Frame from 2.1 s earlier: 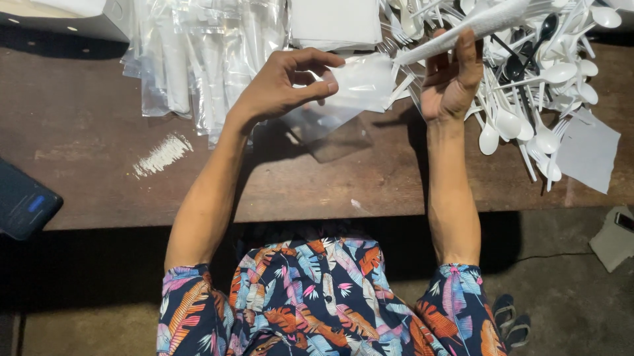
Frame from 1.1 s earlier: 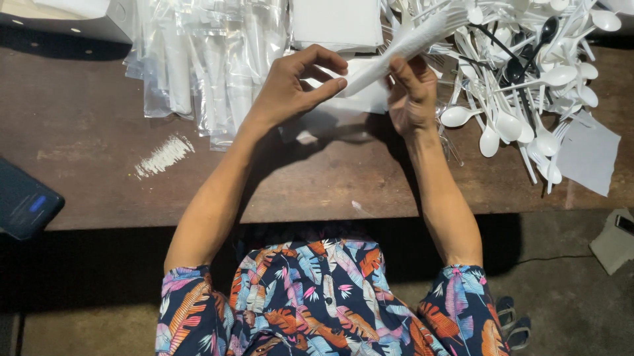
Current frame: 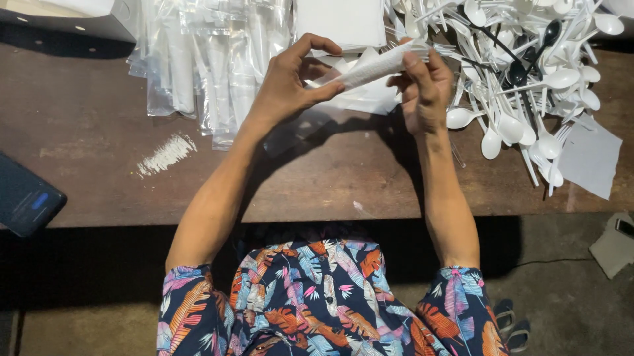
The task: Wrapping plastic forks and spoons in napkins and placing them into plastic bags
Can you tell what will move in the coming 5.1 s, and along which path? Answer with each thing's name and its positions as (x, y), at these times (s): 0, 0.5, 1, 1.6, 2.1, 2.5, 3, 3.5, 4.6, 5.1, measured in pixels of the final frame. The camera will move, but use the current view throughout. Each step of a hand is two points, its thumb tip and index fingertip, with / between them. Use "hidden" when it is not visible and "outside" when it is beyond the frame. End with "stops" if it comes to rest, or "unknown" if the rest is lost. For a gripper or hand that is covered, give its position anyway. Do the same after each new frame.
napkin-wrapped cutlery roll: (371, 69) (346, 90) (333, 98) (323, 105) (334, 99) (378, 68) (364, 82) (355, 104) (355, 110) (352, 112)
clear plastic bag: (319, 102) (319, 102) (320, 103) (318, 105) (331, 95) (370, 67) (360, 80) (351, 101) (349, 109) (343, 112)
left hand: (344, 90)/(337, 56) (345, 87)/(337, 54) (351, 93)/(341, 59) (350, 79)/(339, 55) (348, 85)/(338, 55) (324, 101)/(317, 78) (350, 96)/(348, 77) (350, 110)/(347, 92) stops
right hand: (408, 58)/(405, 47) (376, 77)/(379, 65) (371, 80)/(372, 72) (360, 85)/(362, 81) (381, 70)/(377, 68) (433, 47)/(427, 46) (416, 57)/(408, 57) (390, 64)/(389, 63) (399, 97)/(393, 90) (403, 77)/(399, 62)

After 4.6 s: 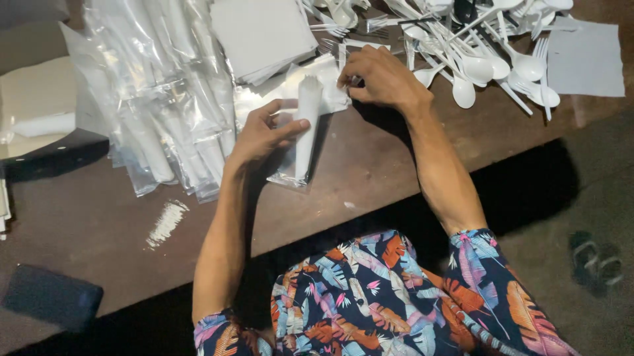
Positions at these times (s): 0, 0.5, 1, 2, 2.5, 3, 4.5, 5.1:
napkin-wrapped cutlery roll: (307, 124) (303, 129) (300, 138) (312, 135) (312, 135) (311, 136) (310, 79) (305, 75)
clear plastic bag: (301, 126) (295, 132) (291, 139) (303, 136) (303, 138) (303, 136) (298, 79) (296, 75)
paper-wrapped toothpick: hidden (324, 64) (339, 48) (310, 78) (301, 94) (292, 109) (289, 109) (286, 105)
left hand: (307, 124)/(302, 109) (305, 128)/(298, 110) (303, 136)/(303, 116) (315, 130)/(313, 113) (316, 126)/(308, 113) (316, 123)/(308, 112) (316, 128)/(310, 107) (311, 126)/(307, 123)
right hand: (351, 90)/(342, 86) (344, 72)/(333, 61) (339, 44)/(346, 34) (323, 50)/(317, 60) (298, 73)/(297, 69) (280, 82)/(273, 43) (301, 55)/(307, 43) (315, 35)/(317, 23)

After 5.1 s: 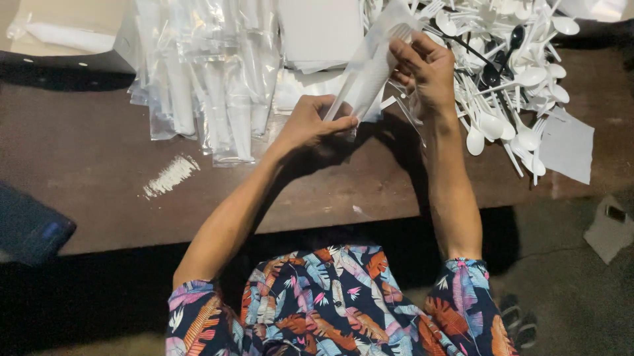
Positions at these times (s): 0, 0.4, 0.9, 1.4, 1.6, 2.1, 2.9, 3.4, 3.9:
napkin-wrapped cutlery roll: (374, 74) (346, 34) (245, 38) (243, 50) (243, 50) hidden hidden hidden hidden
clear plastic bag: (367, 71) (334, 38) (242, 36) (241, 48) (241, 48) hidden hidden hidden hidden
paper-wrapped toothpick: (340, 97) (317, 73) hidden hidden hidden hidden hidden hidden hidden
white paper napkin: (319, 28) (319, 28) (319, 28) (319, 28) (319, 28) (319, 28) (337, 32) (340, 70) (340, 168)
left hand: (357, 123)/(352, 119) (344, 95)/(336, 90) (230, 46)/(236, 56) (219, 44)/(221, 60) (239, 46)/(234, 57) (324, 95)/(318, 83) (323, 61)/(312, 48) (317, 86)/(310, 82) (340, 188)/(337, 153)
right hand: (393, 44)/(393, 35) (336, 83)/(340, 75) (255, 30)/(266, 20) (244, 12)/(250, 14) (262, 19)/(267, 16) (374, 69)/(375, 63) (351, 53)/(349, 51) (364, 87)/(358, 81) (353, 187)/(349, 164)

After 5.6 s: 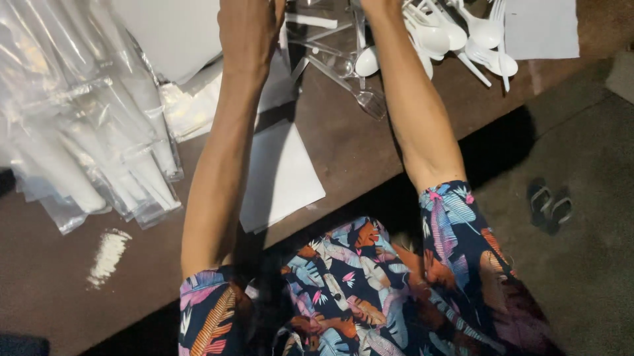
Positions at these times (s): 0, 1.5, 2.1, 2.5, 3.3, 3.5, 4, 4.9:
white plastic fork and spoon pair: hidden outside outside outside (214, 103) (206, 104) (230, 148) (259, 177)
left hand: (277, 5)/outside (336, 9)/outside (335, 31)/(330, 13) (328, 32)/(319, 14) (169, 85)/(160, 68) (162, 98)/(150, 84) (197, 145)/(190, 134) (223, 165)/(221, 156)
right hand: outside outside outside outside (202, 103)/(186, 70) (219, 115)/(207, 94) (237, 154)/(232, 143) (276, 145)/(276, 137)

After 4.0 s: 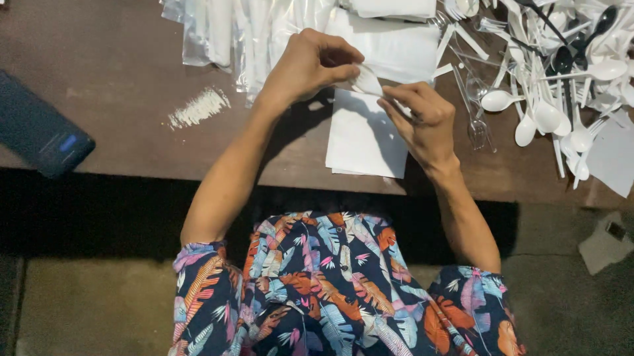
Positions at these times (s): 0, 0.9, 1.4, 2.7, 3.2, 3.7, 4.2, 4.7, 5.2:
white paper napkin: (369, 133) (367, 133) (372, 131) (368, 134) (353, 135) (354, 132) (360, 132) (362, 141) (366, 144)
white plastic fork and spoon pair: (380, 93) (367, 133) (365, 133) (366, 130) (350, 122) (349, 119) (359, 117) (378, 130) (384, 132)
left hand: (361, 73)/(360, 61) (347, 104)/(351, 97) (347, 104)/(348, 97) (344, 105)/(346, 99) (343, 106)/(338, 92) (335, 98)/(337, 87) (349, 102)/(339, 76) (370, 135)/(371, 111) (376, 135)/(366, 119)
right hand: (379, 102)/(385, 90) (396, 117)/(401, 112) (386, 126)/(400, 88) (391, 123)/(413, 101) (368, 151)/(368, 141) (367, 159)/(359, 150) (365, 164)/(359, 150) (364, 165)/(357, 154) (379, 144)/(386, 124)

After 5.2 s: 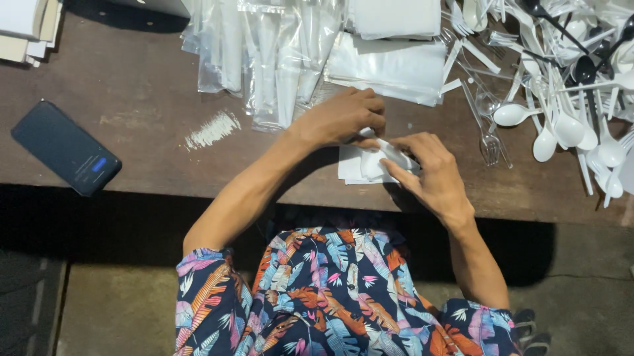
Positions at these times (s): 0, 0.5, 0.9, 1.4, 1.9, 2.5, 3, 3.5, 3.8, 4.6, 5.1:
white paper napkin: (374, 161) (378, 161) (379, 119) (358, 96) (353, 84) (363, 91) (361, 89) (362, 89) (363, 87) (369, 76) (402, 46)
white plastic fork and spoon pair: (390, 150) (387, 145) (387, 104) (367, 75) (355, 66) (360, 74) (356, 73) (357, 71) (359, 69) (364, 61) (402, 34)
left hand: (383, 153)/(374, 137) (385, 145)/(380, 133) (398, 117)/(383, 31) (369, 84)/(370, 73) (363, 58)/(357, 49) (371, 68)/(360, 66) (335, 25)/(326, 9) (378, 79)/(368, 59) (375, 87)/(365, 69) (373, 89)/(362, 78) (346, 35)/(353, 48)
right hand: (384, 162)/(391, 143) (388, 159)/(389, 143) (393, 134)/(392, 128) (371, 102)/(368, 99) (370, 109)/(369, 113) (376, 101)/(370, 93) (374, 101)/(369, 96) (374, 95)/(372, 87) (374, 94)/(372, 89) (383, 85)/(384, 78) (416, 64)/(413, 59)

